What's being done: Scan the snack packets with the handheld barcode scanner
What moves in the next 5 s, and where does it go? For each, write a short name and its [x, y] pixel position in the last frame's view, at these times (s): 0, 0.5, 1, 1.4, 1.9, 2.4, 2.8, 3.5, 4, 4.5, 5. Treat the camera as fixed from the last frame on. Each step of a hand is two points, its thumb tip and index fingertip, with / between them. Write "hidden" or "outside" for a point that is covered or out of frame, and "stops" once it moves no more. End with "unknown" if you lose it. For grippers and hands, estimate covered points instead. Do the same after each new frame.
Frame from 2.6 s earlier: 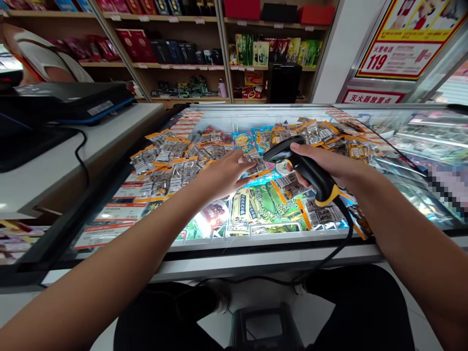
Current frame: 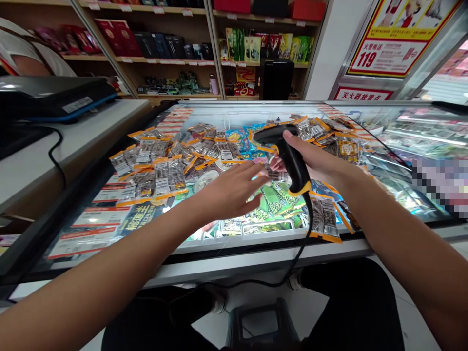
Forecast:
black and yellow barcode scanner: [303, 154] [298, 158] [297, 162] [303, 141] [315, 125] [303, 158] [297, 162] [317, 136] [372, 116] [357, 124] [332, 150]
orange-edged snack packet: [276, 168] [264, 169] [268, 172] [246, 168] [243, 170] hidden hidden hidden hidden hidden hidden
orange-edged snack packet: [324, 216] [324, 216] [324, 216] [324, 216] [313, 203] [253, 163] [250, 163] hidden hidden hidden hidden
orange-edged snack packet: [350, 214] [350, 214] [350, 214] [350, 214] [350, 214] [350, 214] [350, 214] [350, 214] [360, 214] [296, 202] [284, 164]
left hand: [259, 195]/[267, 183] [266, 213]/[272, 179] [268, 219]/[271, 184] [261, 194]/[255, 171] [296, 259]/[311, 219] [268, 200]/[266, 167] [267, 198]/[263, 166] [266, 190]/[265, 162] [342, 238]/[364, 217] [297, 219]/[308, 200] [271, 177]/[269, 168]

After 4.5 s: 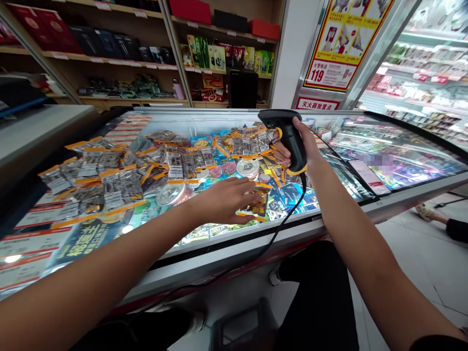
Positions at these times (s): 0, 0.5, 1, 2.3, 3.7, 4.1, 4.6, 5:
black and yellow barcode scanner: [289, 136] [275, 155] [276, 151] [277, 168] [277, 162] [277, 163] [244, 146] [245, 150]
orange-edged snack packet: [254, 202] [243, 169] [245, 184] [233, 170] [193, 156] hidden hidden hidden
left hand: [255, 216]/[264, 199] [232, 182]/[231, 174] [235, 171]/[231, 161] [250, 209]/[245, 178] [217, 176]/[215, 167] [203, 171]/[198, 156] [203, 175]/[198, 161] [222, 191]/[230, 174]
right hand: [293, 112]/[275, 138] [268, 140]/[265, 160] [272, 132]/[263, 154] [265, 153]/[269, 174] [267, 148]/[271, 164] [266, 150]/[271, 166] [230, 137]/[235, 150] [236, 135]/[234, 153]

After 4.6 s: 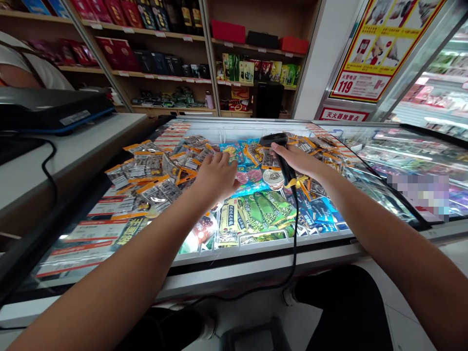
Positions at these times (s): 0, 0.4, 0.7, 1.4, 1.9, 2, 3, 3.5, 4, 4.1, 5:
black and yellow barcode scanner: [283, 156] [285, 159] [285, 175] [286, 176] [288, 168] [286, 170] [289, 178] [292, 176] [285, 167] [285, 173] [281, 170]
orange-edged snack packet: hidden [262, 174] [252, 176] [249, 177] [223, 165] [222, 163] hidden hidden hidden hidden hidden
orange-edged snack packet: hidden hidden hidden hidden [273, 175] [273, 175] [248, 172] [249, 173] [220, 160] stops
left hand: [240, 180]/[235, 167] [257, 198]/[264, 182] [262, 204]/[259, 180] [264, 208]/[258, 179] [254, 194]/[236, 177] [255, 194]/[239, 178] [265, 208]/[263, 182] [265, 207]/[264, 181] [254, 193]/[238, 174] [255, 193]/[242, 175] [277, 220]/[274, 189]
right hand: [272, 146]/[272, 159] [279, 144]/[271, 161] [273, 158]/[276, 180] [273, 159]/[274, 183] [277, 157]/[282, 172] [275, 160]/[279, 175] [274, 162]/[278, 183] [278, 158]/[282, 180] [277, 157]/[280, 171] [275, 162]/[281, 176] [274, 157]/[271, 172]

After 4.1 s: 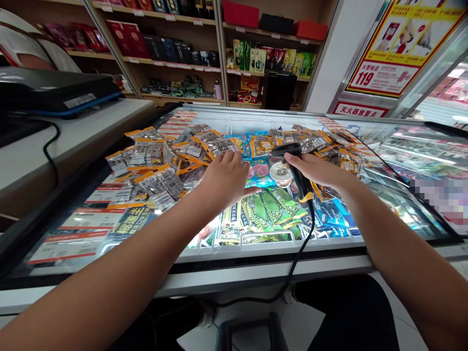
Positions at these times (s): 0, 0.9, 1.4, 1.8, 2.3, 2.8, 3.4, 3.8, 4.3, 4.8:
black and yellow barcode scanner: [296, 169] [293, 164] [303, 173] [305, 172] [307, 171] [308, 168] [308, 152] [311, 151] [320, 167] [306, 176]
orange-edged snack packet: hidden [280, 177] [254, 163] [253, 163] [254, 164] [254, 164] [255, 143] [252, 125] [256, 174] [262, 180]
left hand: [261, 189]/[247, 168] [284, 221]/[283, 186] [271, 208]/[268, 173] [272, 207]/[268, 173] [272, 207]/[268, 173] [271, 206]/[266, 174] [262, 154]/[252, 143] [255, 115]/[249, 117] [256, 154]/[253, 164] [253, 159]/[251, 170]
right hand: [287, 156]/[291, 172] [286, 148]/[280, 167] [289, 156]/[290, 178] [289, 157]/[291, 178] [291, 152]/[292, 175] [296, 147]/[292, 169] [304, 133]/[295, 156] [306, 130]/[298, 153] [308, 145]/[307, 173] [295, 157]/[291, 182]

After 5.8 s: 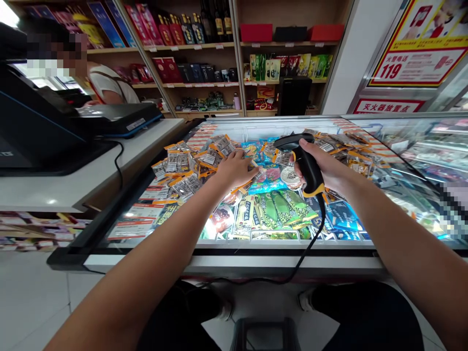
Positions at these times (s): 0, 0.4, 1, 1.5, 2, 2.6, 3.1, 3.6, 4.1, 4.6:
black and yellow barcode scanner: [304, 159] [310, 156] [329, 140] [305, 161] [303, 163] [316, 149] [314, 154] [309, 162] [332, 142] [323, 155]
orange-edged snack packet: [245, 175] [221, 173] hidden hidden hidden hidden hidden hidden hidden hidden
orange-edged snack packet: hidden hidden [303, 158] [288, 163] [281, 165] [249, 161] [249, 161] [249, 161] hidden hidden
orange-edged snack packet: hidden hidden hidden hidden hidden [278, 146] [289, 157] [281, 164] [257, 161] [249, 166]
left hand: [262, 168]/[254, 159] [241, 173]/[239, 160] [310, 178]/[308, 161] [297, 203]/[298, 175] [299, 204]/[299, 175] [287, 170]/[278, 153] [302, 199]/[292, 174] [298, 210]/[290, 179] [283, 187]/[264, 170] [312, 212]/[321, 192]
right hand: [302, 139]/[294, 161] [307, 134]/[298, 156] [322, 130]/[319, 138] [292, 154]/[299, 167] [290, 158]/[295, 171] [305, 138]/[310, 152] [303, 144]/[306, 159] [297, 155]/[302, 168] [319, 135]/[318, 146] [312, 152]/[315, 153]

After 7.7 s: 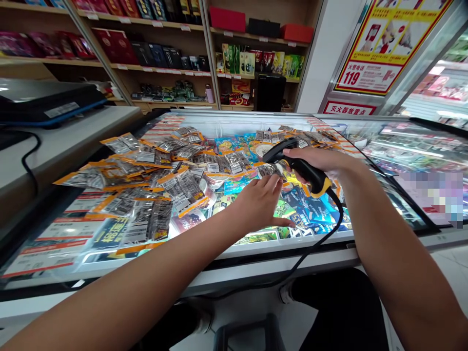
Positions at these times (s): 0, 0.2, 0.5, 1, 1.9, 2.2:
black and yellow barcode scanner: [298, 165] [297, 166] [299, 164] [293, 166] [314, 128] [315, 128]
orange-edged snack packet: [270, 172] [269, 172] [268, 171] [250, 159] stops
orange-edged snack packet: hidden hidden hidden hidden [291, 182] [282, 169]
left hand: [296, 229]/[283, 182] [293, 227]/[283, 179] [291, 224]/[282, 178] [276, 194]/[264, 173] [283, 199]/[291, 186] [285, 186]/[287, 181]
right hand: [282, 150]/[290, 170] [282, 153]/[289, 167] [282, 149]/[290, 172] [283, 159]/[289, 170] [316, 107]/[297, 129] [316, 106]/[298, 126]

